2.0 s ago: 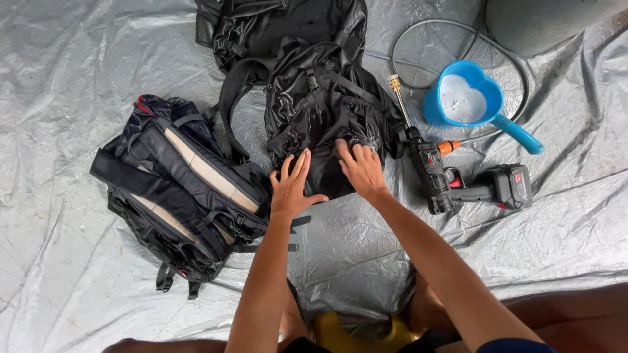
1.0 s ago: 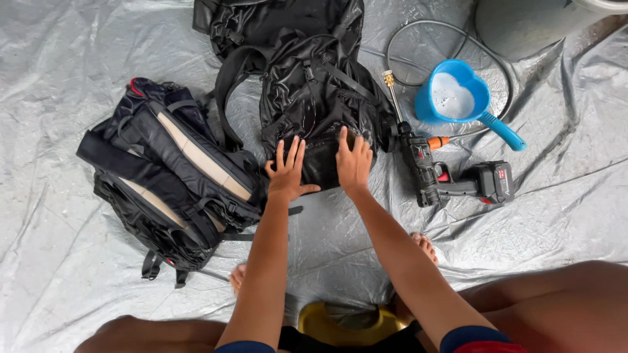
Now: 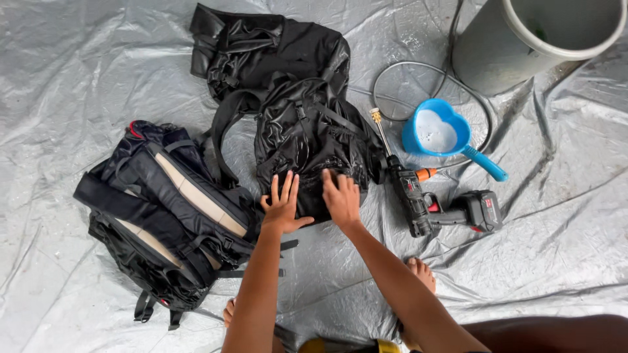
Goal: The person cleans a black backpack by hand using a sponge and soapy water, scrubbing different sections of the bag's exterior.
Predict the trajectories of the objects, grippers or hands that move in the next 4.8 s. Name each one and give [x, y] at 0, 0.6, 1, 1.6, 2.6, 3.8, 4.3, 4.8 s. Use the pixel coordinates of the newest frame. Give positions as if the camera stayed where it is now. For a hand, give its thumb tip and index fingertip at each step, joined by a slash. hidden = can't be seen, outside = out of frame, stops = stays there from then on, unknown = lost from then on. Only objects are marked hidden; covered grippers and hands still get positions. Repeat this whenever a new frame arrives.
small dark scrubbing sponge: [337, 180] [342, 178] [345, 176] [337, 173] [339, 175] [333, 193] [324, 194] [313, 191]
left hand: [312, 218]/[297, 176] [312, 218]/[298, 175] [311, 218]/[297, 176] [312, 217]/[298, 174] [311, 220]/[298, 176] [307, 227]/[301, 179] [300, 224]/[307, 188] [299, 215]/[294, 183]
right hand: [324, 187]/[324, 171] [330, 181]/[335, 167] [335, 180]/[336, 166] [325, 176]/[332, 162] [326, 179]/[331, 165] [324, 197]/[328, 182] [315, 200]/[321, 182] [303, 196]/[303, 183]

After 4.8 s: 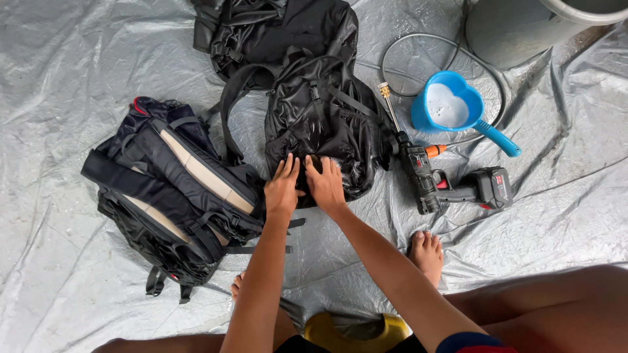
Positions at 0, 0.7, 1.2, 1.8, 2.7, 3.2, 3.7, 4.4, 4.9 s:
small dark scrubbing sponge: [317, 166] [310, 174] [310, 161] [307, 184] hidden hidden hidden hidden hidden
left hand: [303, 192]/[298, 159] [302, 201]/[298, 168] [298, 204]/[297, 164] [296, 204]/[298, 159] [294, 200]/[295, 160] [299, 202]/[295, 165] [297, 201]/[296, 163] [298, 198]/[297, 154] [291, 206]/[300, 156]
right hand: [307, 171]/[307, 158] [299, 180]/[297, 165] [300, 164]/[302, 150] [298, 189]/[294, 176] [293, 174]/[297, 163] [290, 171]/[292, 159] [297, 164]/[302, 157] [308, 180]/[303, 171] [298, 175]/[304, 160]

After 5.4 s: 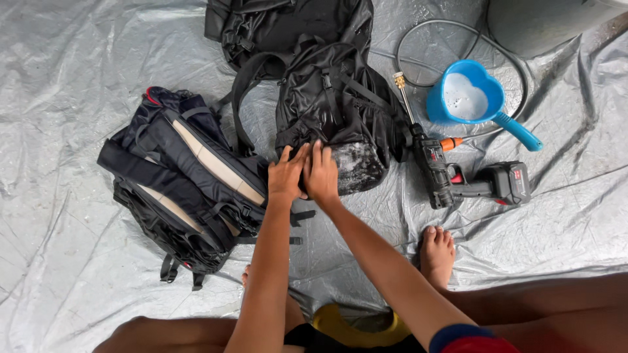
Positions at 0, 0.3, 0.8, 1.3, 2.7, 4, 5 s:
small dark scrubbing sponge: hidden hidden hidden hidden [357, 162] [325, 161] [316, 164]
left hand: [303, 197]/[308, 145] [296, 195]/[308, 145] [304, 196]/[309, 144] [301, 195]/[308, 144] [303, 195]/[308, 143] [303, 196]/[309, 143] [295, 171]/[310, 145]
right hand: [308, 157]/[317, 140] [302, 174]/[308, 156] [319, 163]/[321, 146] [319, 173]/[316, 164] [344, 165]/[351, 153] [315, 165]/[316, 153] [306, 173]/[313, 154]

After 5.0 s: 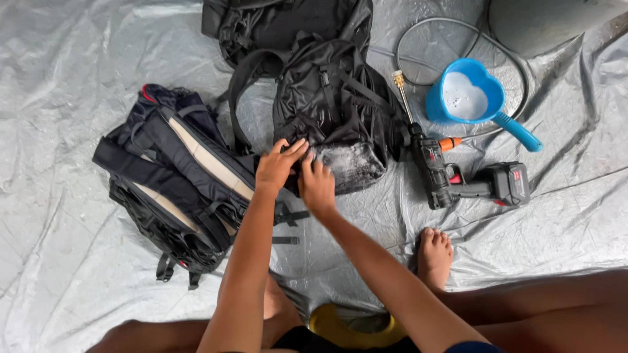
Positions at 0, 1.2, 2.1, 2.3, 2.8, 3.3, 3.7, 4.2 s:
small dark scrubbing sponge: [312, 164] [304, 196] [306, 178] [365, 156] [337, 141] [305, 183] [362, 161] [311, 170]
right hand: [302, 172]/[309, 154] [293, 202]/[295, 186] [299, 189]/[294, 170] [351, 163]/[357, 146] [327, 145]/[329, 130] [294, 188]/[294, 173] [346, 165]/[356, 149] [297, 177]/[299, 160]

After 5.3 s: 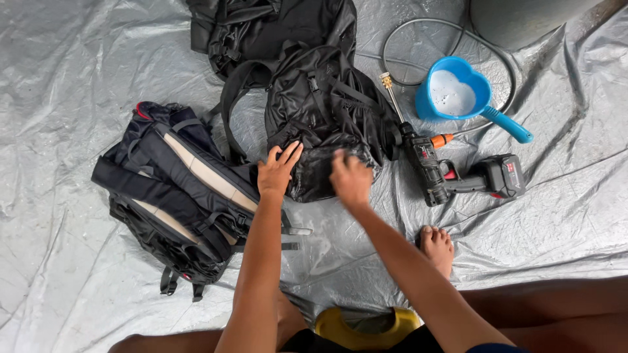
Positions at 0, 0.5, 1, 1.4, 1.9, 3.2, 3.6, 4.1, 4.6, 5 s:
small dark scrubbing sponge: [346, 161] [323, 157] [317, 182] [385, 144] [351, 168] [353, 139] [360, 169] [364, 174] [361, 165] [346, 168]
left hand: [287, 175]/[302, 146] [287, 174]/[301, 145] [294, 173]/[301, 145] [342, 186]/[337, 158] [341, 192]/[337, 163] [355, 195]/[335, 160] [349, 196]/[337, 158] [348, 196]/[336, 159] [347, 196]/[335, 158] [352, 193]/[334, 160]
right hand: [335, 166]/[339, 151] [313, 163]/[313, 148] [309, 190]/[308, 173] [373, 147]/[383, 131] [340, 172]/[343, 156] [341, 146]/[346, 130] [351, 174]/[353, 160] [352, 179]/[359, 164] [350, 168]/[352, 154] [337, 174]/[335, 160]

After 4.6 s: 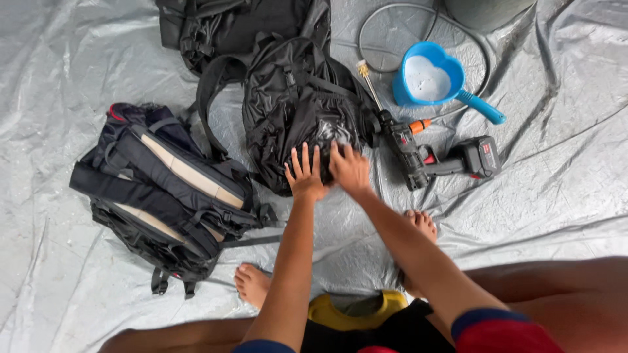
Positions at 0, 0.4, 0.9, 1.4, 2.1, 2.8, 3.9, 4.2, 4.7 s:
small dark scrubbing sponge: [341, 152] [328, 156] [336, 165] [333, 153] [428, 59] [360, 88] [333, 129] [344, 161] [344, 158]
right hand: [332, 156]/[332, 142] [319, 163]/[316, 149] [331, 171]/[329, 157] [322, 159]/[323, 146] [417, 57]/[433, 52] [355, 95]/[356, 80] [326, 135]/[323, 123] [340, 167]/[336, 155] [341, 163]/[334, 152]

